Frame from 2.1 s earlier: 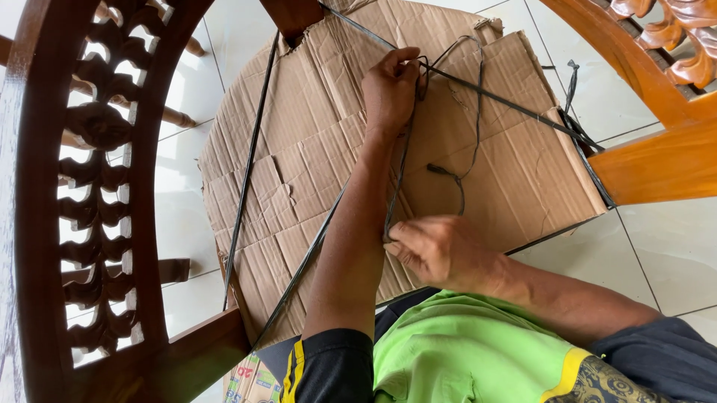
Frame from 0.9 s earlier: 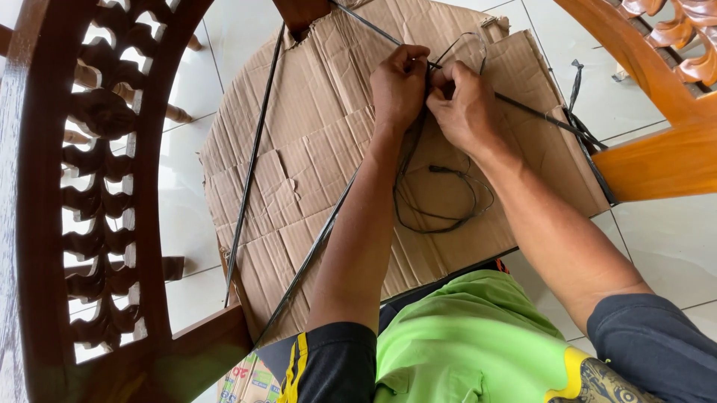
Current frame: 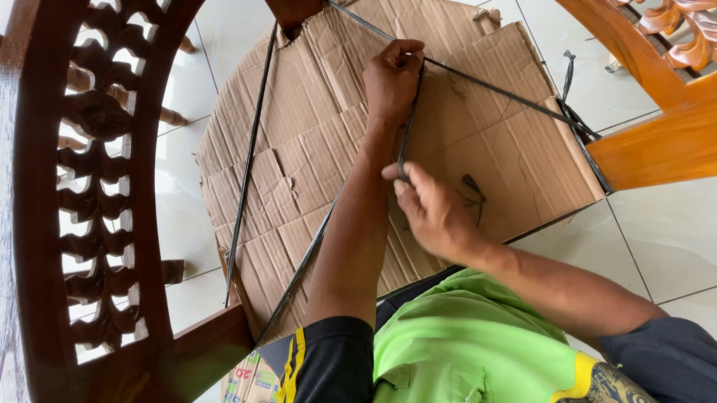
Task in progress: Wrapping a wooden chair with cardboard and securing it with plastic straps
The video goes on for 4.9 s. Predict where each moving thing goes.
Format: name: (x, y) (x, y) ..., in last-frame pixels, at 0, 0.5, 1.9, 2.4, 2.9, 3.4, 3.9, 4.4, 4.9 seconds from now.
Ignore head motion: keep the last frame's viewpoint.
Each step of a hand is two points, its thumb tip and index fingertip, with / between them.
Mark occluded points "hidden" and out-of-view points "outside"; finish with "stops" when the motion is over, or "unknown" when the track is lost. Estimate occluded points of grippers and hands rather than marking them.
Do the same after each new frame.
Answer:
black plastic strap: (406, 137) (400, 157) (375, 197) (357, 141) (293, 138) (289, 129) (289, 130) (284, 127) (284, 123)
left hand: (417, 55)/(424, 47) (414, 61)/(415, 48) (394, 106)/(405, 93) (340, 155)/(336, 149) (252, 136)/(277, 162) (250, 123)/(269, 139) (265, 134)/(271, 127) (253, 116)/(271, 137) (261, 108)/(277, 135)
right hand: (399, 187)/(389, 177) (416, 257)/(393, 251) (357, 300)/(350, 304) (246, 218)/(258, 224) (295, 126)/(306, 123) (297, 130)/(310, 132) (262, 100)/(272, 130) (223, 83)/(224, 94) (286, 128)/(291, 123)

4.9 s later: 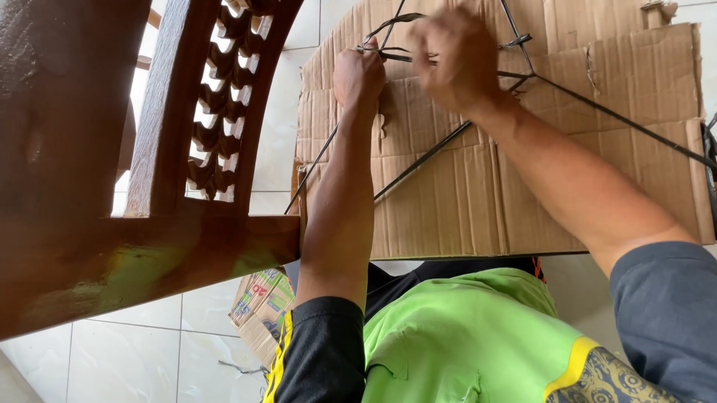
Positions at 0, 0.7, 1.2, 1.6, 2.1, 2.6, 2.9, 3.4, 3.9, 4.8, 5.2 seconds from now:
black plastic strap: (394, 56) (387, 58) (388, 60) (383, 58) (378, 61) (377, 61) (383, 57) (389, 58) (406, 67) (472, 83) (503, 86)
left hand: (375, 37)/(379, 69) (369, 39)/(376, 69) (369, 41)/(374, 70) (366, 58)/(373, 70) (353, 50)/(338, 51) (382, 68)/(376, 57) (373, 66)/(362, 46) (376, 61)/(362, 48) (379, 65)/(362, 45) (380, 64)/(375, 46) (422, 60)/(425, 46)
right hand: (401, 57)/(405, 55) (355, 3)/(353, 20) (405, 17)/(414, 19) (379, 58)/(386, 59) (381, 61)/(379, 67) (379, 58)/(375, 60) (391, 56)/(382, 31) (388, 71)/(394, 20) (422, 94)/(417, 85) (568, 108)/(559, 126) (622, 111)/(613, 127)

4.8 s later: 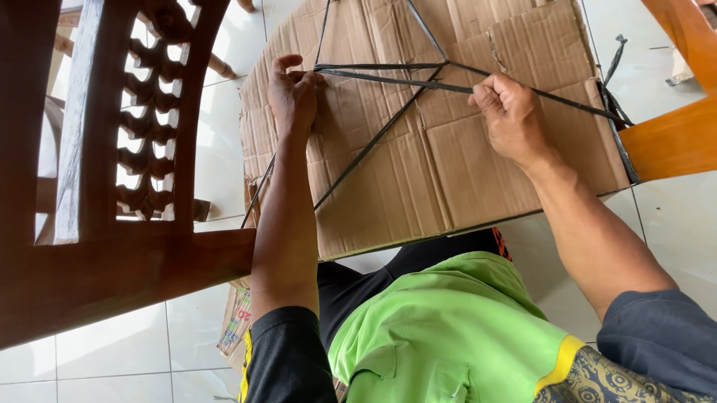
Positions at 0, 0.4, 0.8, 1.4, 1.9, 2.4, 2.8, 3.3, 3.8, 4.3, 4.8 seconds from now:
black plastic strap: (392, 79) (420, 79) (463, 72) (483, 59) (484, 67) (473, 72) (467, 73) (461, 72) (464, 67) (475, 76) (466, 74)
left hand: (309, 76)/(302, 61) (346, 67)/(346, 54) (450, 80)/(457, 61) (437, 70)/(471, 50) (439, 62)/(463, 62) (458, 60)/(450, 66) (454, 64)/(448, 66) (461, 59)/(454, 69) (464, 75)/(459, 60) (471, 66)/(463, 72) (461, 70)/(449, 70)
right hand: (476, 89)/(474, 106) (524, 84)/(522, 100) (541, 62)/(537, 79) (545, 46)/(541, 60) (541, 55)/(536, 64) (525, 65)/(524, 76) (462, 83)/(481, 69) (474, 73)/(474, 84) (486, 56)/(498, 51) (481, 92)/(486, 81) (500, 85)/(484, 81)

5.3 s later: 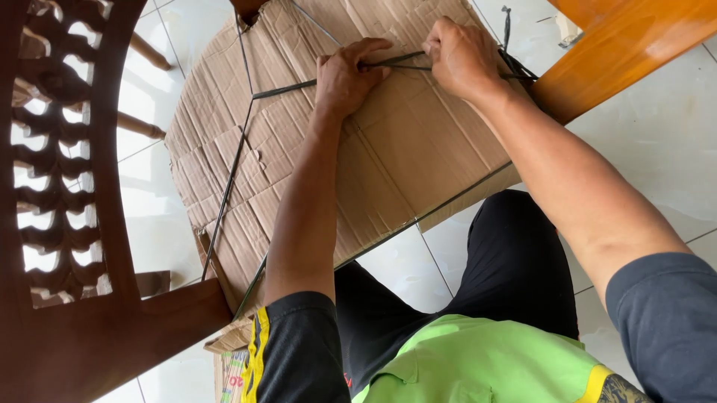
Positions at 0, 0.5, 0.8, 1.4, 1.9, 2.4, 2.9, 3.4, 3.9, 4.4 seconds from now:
black plastic strap: (392, 60) (404, 66) (397, 72) (386, 65) (396, 64) (412, 70) (411, 69) (424, 66) (419, 65) (415, 65)
left hand: (389, 71)/(392, 45) (388, 70)/(392, 60) (386, 62)/(383, 73) (395, 74)/(393, 66) (395, 67)/(389, 54) (394, 72)/(410, 61) (399, 74)/(408, 73) (412, 69)/(416, 65) (410, 63)/(409, 72) (413, 75)/(418, 59)
right hand: (438, 47)/(437, 48) (437, 55)/(440, 58) (403, 87)/(413, 67) (418, 58)/(410, 53) (423, 50)/(427, 51) (426, 71)/(430, 67) (424, 67)/(425, 70) (445, 58)/(441, 65) (417, 79)/(437, 68) (433, 57)/(439, 63)

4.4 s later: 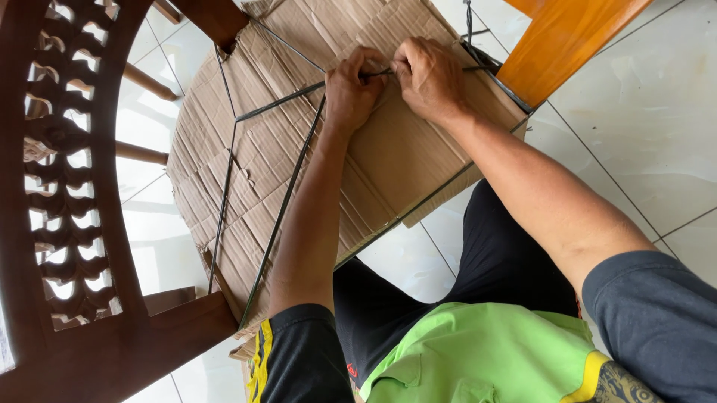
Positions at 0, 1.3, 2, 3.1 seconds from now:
black plastic strap: (383, 72) (382, 77) (347, 79) (337, 75)
left hand: (384, 81)/(386, 65) (383, 78)/(380, 78) (408, 115)/(375, 78) (398, 228)/(358, 195)
right hand: (399, 62)/(404, 67) (392, 78)/(396, 77) (398, 66)/(410, 78) (397, 68)/(397, 63)

